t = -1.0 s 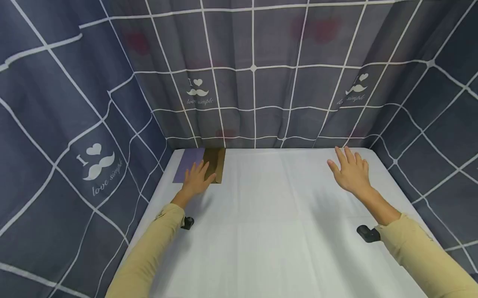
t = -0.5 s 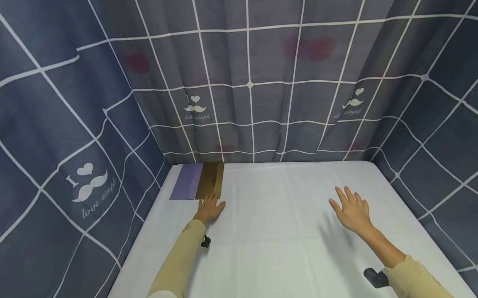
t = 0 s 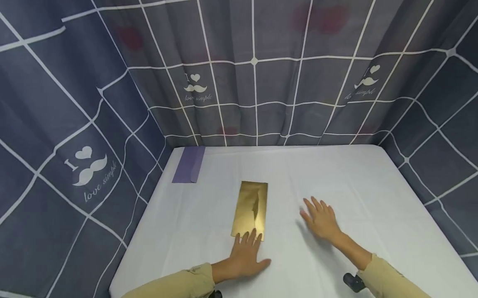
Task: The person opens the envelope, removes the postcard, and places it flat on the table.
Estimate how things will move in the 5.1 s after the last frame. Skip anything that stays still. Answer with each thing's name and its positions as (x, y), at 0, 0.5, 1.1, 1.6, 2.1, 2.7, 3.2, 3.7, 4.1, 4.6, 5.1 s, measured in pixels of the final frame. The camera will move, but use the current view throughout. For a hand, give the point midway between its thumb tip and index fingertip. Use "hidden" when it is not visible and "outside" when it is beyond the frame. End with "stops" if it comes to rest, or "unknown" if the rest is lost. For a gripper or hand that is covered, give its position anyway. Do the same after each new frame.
gold envelope: (250, 209) (266, 225) (269, 223) (270, 222) (270, 222) (276, 221) (281, 220) (310, 215) (356, 211) (352, 211) (353, 208)
purple envelope: (189, 165) (189, 165) (189, 165) (189, 165) (189, 165) (189, 165) (189, 165) (189, 165) (187, 166) (198, 171) (253, 218)
red postcard: hidden hidden (280, 228) (281, 227) (282, 225) (346, 210) (368, 212) (392, 214) stops
left hand: (263, 246) (261, 232) unknown
right hand: (303, 208) (266, 234) (286, 224) (275, 224) (280, 220) (357, 204) unknown

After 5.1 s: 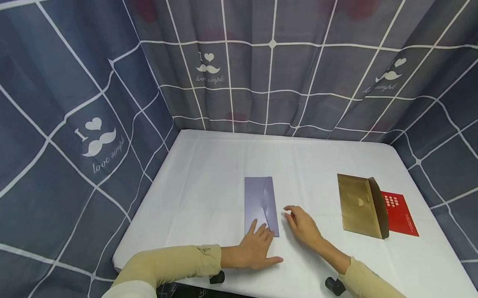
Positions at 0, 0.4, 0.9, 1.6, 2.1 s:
purple envelope: (261, 206) (266, 212) stops
left hand: (275, 246) (264, 222) unknown
right hand: (286, 214) (268, 218) (276, 215) (276, 211) (273, 215)

